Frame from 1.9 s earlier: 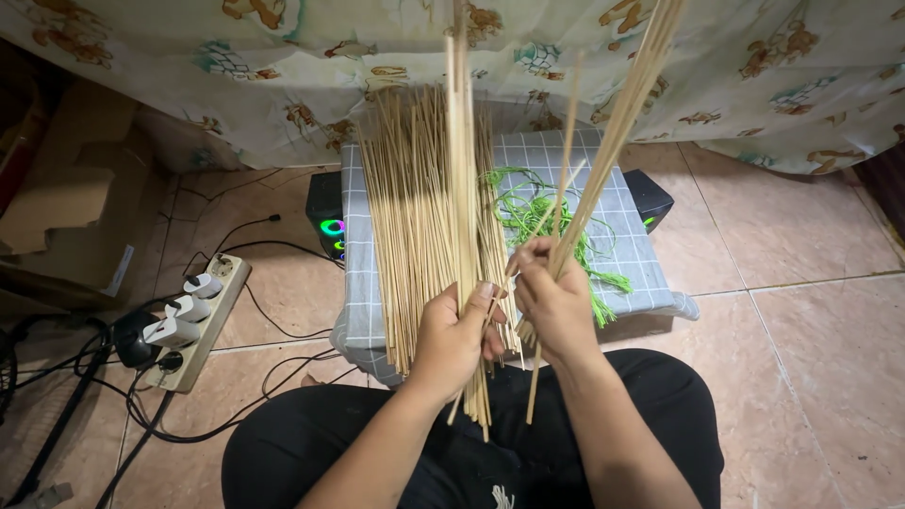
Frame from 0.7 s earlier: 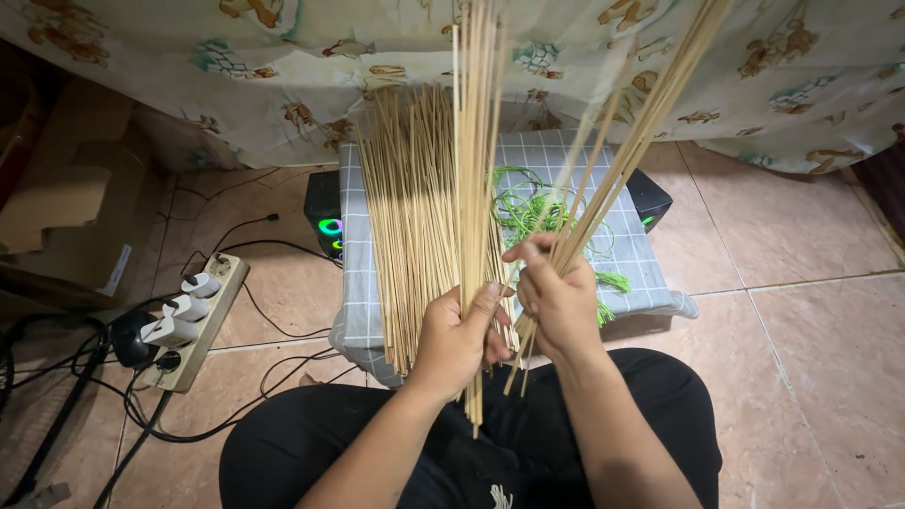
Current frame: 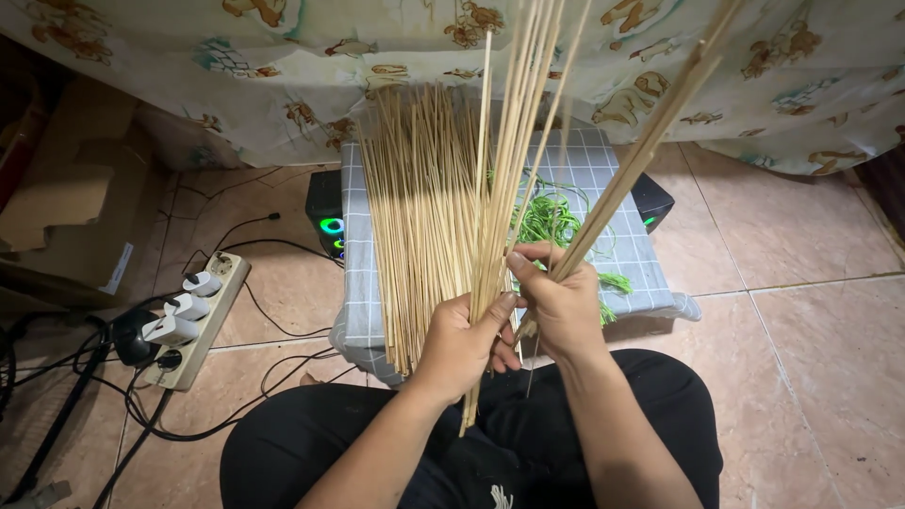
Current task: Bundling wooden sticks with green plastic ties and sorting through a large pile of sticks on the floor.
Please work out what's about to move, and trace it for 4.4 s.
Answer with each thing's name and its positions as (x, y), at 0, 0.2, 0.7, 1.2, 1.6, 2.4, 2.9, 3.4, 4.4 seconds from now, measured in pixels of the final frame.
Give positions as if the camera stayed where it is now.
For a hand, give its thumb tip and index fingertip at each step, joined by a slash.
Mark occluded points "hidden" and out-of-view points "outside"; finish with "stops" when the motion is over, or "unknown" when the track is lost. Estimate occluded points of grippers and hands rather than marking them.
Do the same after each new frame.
thick bundle of wooden sticks: (622, 178) (621, 178) (623, 177) (656, 172) (661, 178) (621, 174) (637, 177) (661, 173) (590, 168)
small bunch of wooden sticks: (501, 205) (493, 205) (479, 205) (470, 201) (488, 205) (514, 211) (507, 211) (494, 206) (510, 208)
left hand: (514, 294)/(516, 322) (504, 290)/(517, 304) (500, 289)/(510, 297) (484, 284)/(498, 291) (499, 292)/(519, 315) (510, 294)/(526, 330) (502, 297)/(524, 322) (493, 288)/(519, 298) (510, 297)/(522, 325)
right hand: (509, 258)/(514, 250) (521, 254)/(518, 250) (513, 258)/(518, 251) (568, 231)/(567, 226) (557, 241)/(548, 229) (523, 251)/(525, 249) (531, 248)/(528, 234) (564, 234)/(556, 241) (516, 257)/(516, 260)

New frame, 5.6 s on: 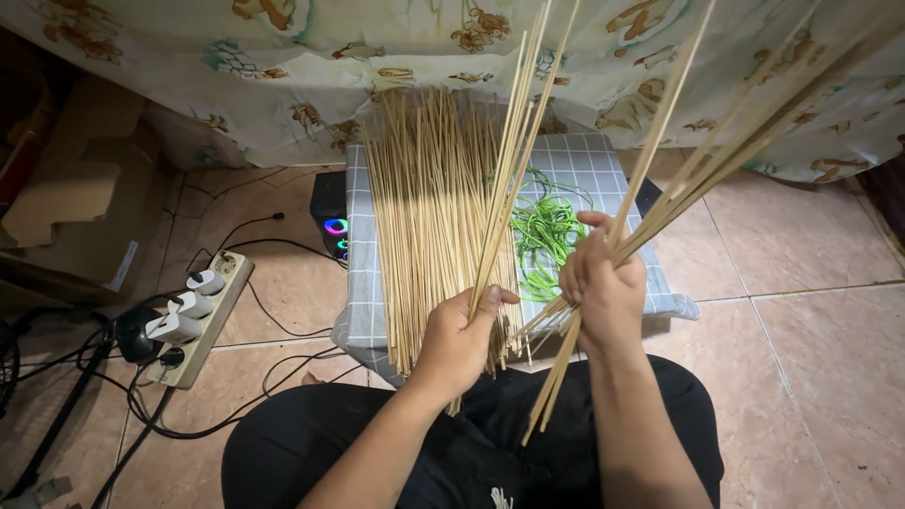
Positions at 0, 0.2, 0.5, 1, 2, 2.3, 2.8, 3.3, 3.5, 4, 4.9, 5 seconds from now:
thick bundle of wooden sticks: (690, 184) (648, 180) (637, 179) (624, 175) (633, 173) (625, 174) (640, 177) (649, 175) (652, 178) (601, 174) (620, 174) (621, 174)
small bunch of wooden sticks: (501, 212) (503, 218) (510, 220) (505, 222) (520, 222) (521, 229) (521, 227) (520, 230) (519, 230) (523, 237) (501, 223) (493, 223)
left hand: (493, 292)/(515, 303) (500, 298)/(528, 312) (511, 300)/(533, 311) (507, 294)/(527, 322) (513, 304)/(520, 345) (514, 301)/(527, 341) (512, 302)/(535, 324) (513, 298)/(536, 319) (515, 297)/(537, 326) (519, 302)/(530, 347) (508, 296)/(530, 328) (505, 291)/(530, 317)
right hand: (593, 225)/(578, 217) (545, 245)/(541, 235) (527, 255)/(530, 249) (534, 252)/(533, 248) (539, 247)/(536, 235) (545, 247)/(540, 248) (538, 252)/(535, 240) (565, 239)/(567, 236) (548, 247)/(561, 243) (528, 256)/(535, 251) (538, 249)/(535, 247) (538, 249)/(541, 247)

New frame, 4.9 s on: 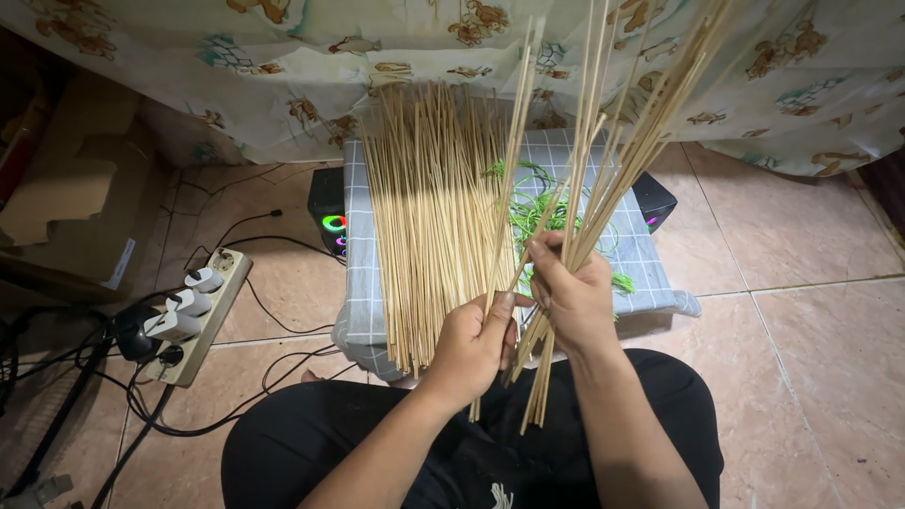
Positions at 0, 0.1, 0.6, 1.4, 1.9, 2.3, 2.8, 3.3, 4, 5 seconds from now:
thick bundle of wooden sticks: (622, 170) (623, 170) (635, 172) (644, 175) (643, 174) (627, 171) (673, 168) (631, 168) (681, 169) (698, 172)
small bunch of wooden sticks: (502, 219) (494, 219) (480, 212) (521, 220) (513, 226) (523, 233) (521, 235) (527, 241) (516, 227) (504, 225)
left hand: (508, 293)/(531, 325) (505, 288)/(531, 314) (491, 286)/(504, 310) (513, 302)/(525, 327) (496, 286)/(522, 314) (509, 294)/(532, 318) (508, 296)/(533, 320) (512, 299)/(532, 329) (503, 290)/(531, 322) (493, 287)/(520, 309)
right hand: (539, 246)/(535, 244) (539, 245)/(541, 244) (545, 240)/(548, 240) (568, 230)/(549, 246) (548, 241)/(537, 231) (537, 248)/(537, 254) (574, 232)/(574, 234) (535, 245)/(536, 242) (595, 224)/(557, 234) (599, 224)/(586, 224)

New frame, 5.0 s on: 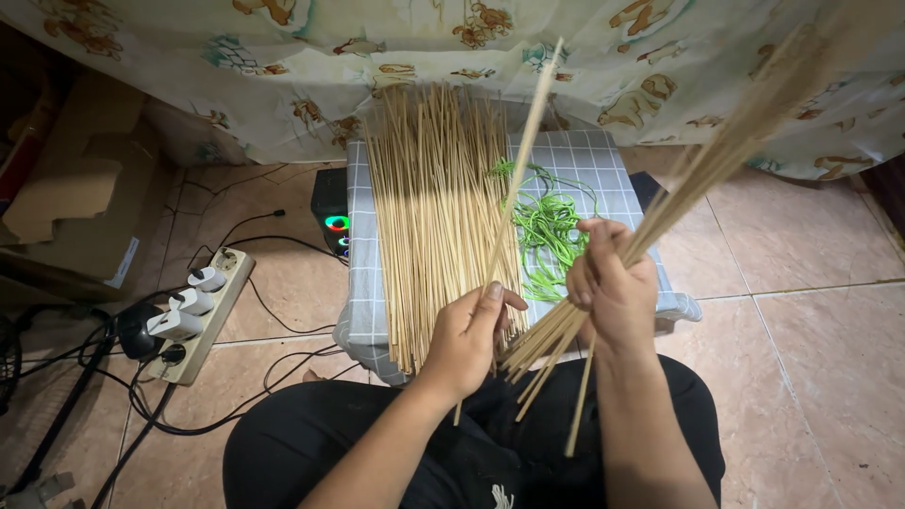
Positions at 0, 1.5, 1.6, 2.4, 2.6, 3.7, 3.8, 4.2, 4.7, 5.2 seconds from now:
thick bundle of wooden sticks: (699, 173) (660, 172) (643, 173) (723, 183) (719, 181) (710, 184) (710, 184) (713, 184) (743, 197) (644, 159)
left hand: (494, 288)/(521, 310) (510, 298)/(533, 326) (516, 304)/(530, 340) (562, 364)/(549, 325) (561, 365)/(551, 341) (562, 338)/(546, 380) (563, 339)/(540, 383) (574, 363)/(561, 376) (554, 379)/(550, 334) (541, 365)/(547, 349)
right hand: (600, 225)/(587, 224) (580, 235)/(580, 239) (569, 242)/(565, 241) (625, 241)/(608, 268) (632, 242)/(614, 266) (610, 259)/(596, 293) (612, 261)/(597, 295) (626, 255)/(604, 287) (621, 262)/(597, 275) (517, 289)/(515, 287)

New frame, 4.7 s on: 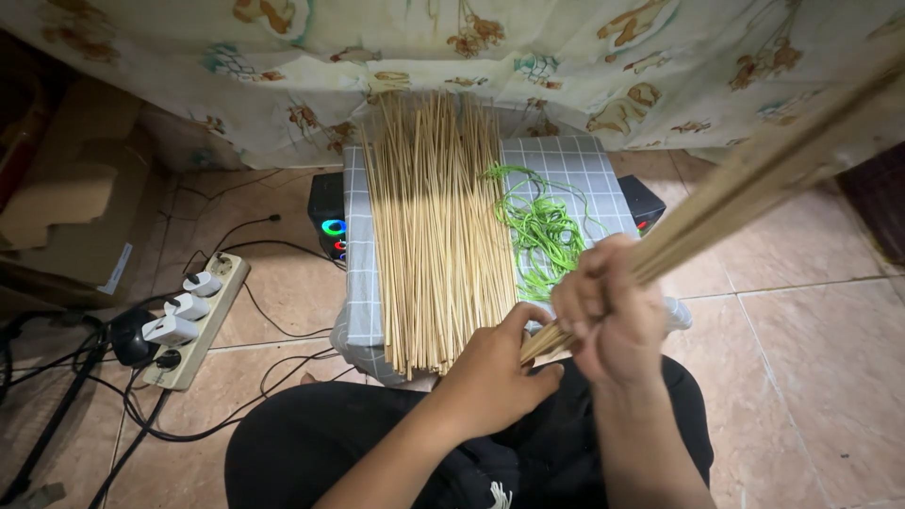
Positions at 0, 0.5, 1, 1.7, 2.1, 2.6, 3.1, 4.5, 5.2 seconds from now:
thick bundle of wooden sticks: (735, 195) (640, 159) (762, 163) (820, 160) (818, 158) (465, 150) (520, 182) (603, 175) (639, 161)
small bunch of wooden sticks: hidden hidden hidden hidden hidden hidden hidden (381, 236) (474, 227)
left hand: (552, 373)/(548, 329) (540, 359)/(545, 344) (553, 357)/(540, 287) (526, 311)/(520, 290) (522, 314)/(525, 293) (531, 309)/(497, 246) (492, 280)/(460, 239) (387, 248)/(383, 249) (476, 277)/(489, 283)
right hand: (620, 257)/(596, 271) (517, 285)/(516, 283) (606, 229)/(572, 272) (679, 205)/(665, 224) (663, 215)/(658, 229) (509, 290)/(508, 300) (498, 298)/(487, 320) (532, 274)/(514, 288) (535, 273)/(521, 271)

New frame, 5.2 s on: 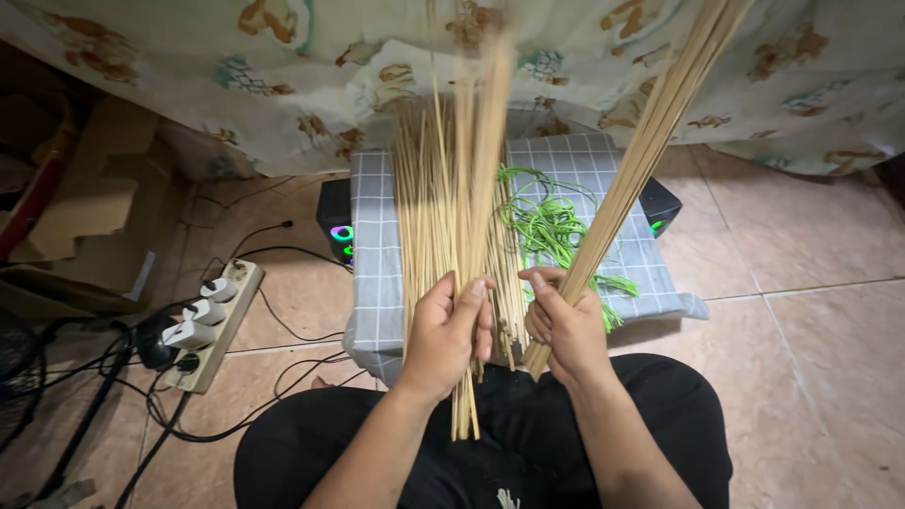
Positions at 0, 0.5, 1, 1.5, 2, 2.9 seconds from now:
thick bundle of wooden sticks: (639, 163) (623, 170) (600, 167) (598, 168) (634, 179) (605, 170)
small bunch of wooden sticks: (474, 233) (513, 233) (519, 231) (512, 232) (496, 240) (485, 227)
left hand: (477, 282)/(490, 288) (507, 297)/(519, 307) (509, 298)/(520, 311) (509, 298)/(517, 309) (496, 291)/(510, 299) (484, 286)/(494, 290)
right hand: (537, 278)/(524, 276) (515, 283)/(518, 280) (513, 282)/(518, 273) (520, 277)/(520, 266) (546, 273)/(550, 259) (541, 267)/(537, 258)

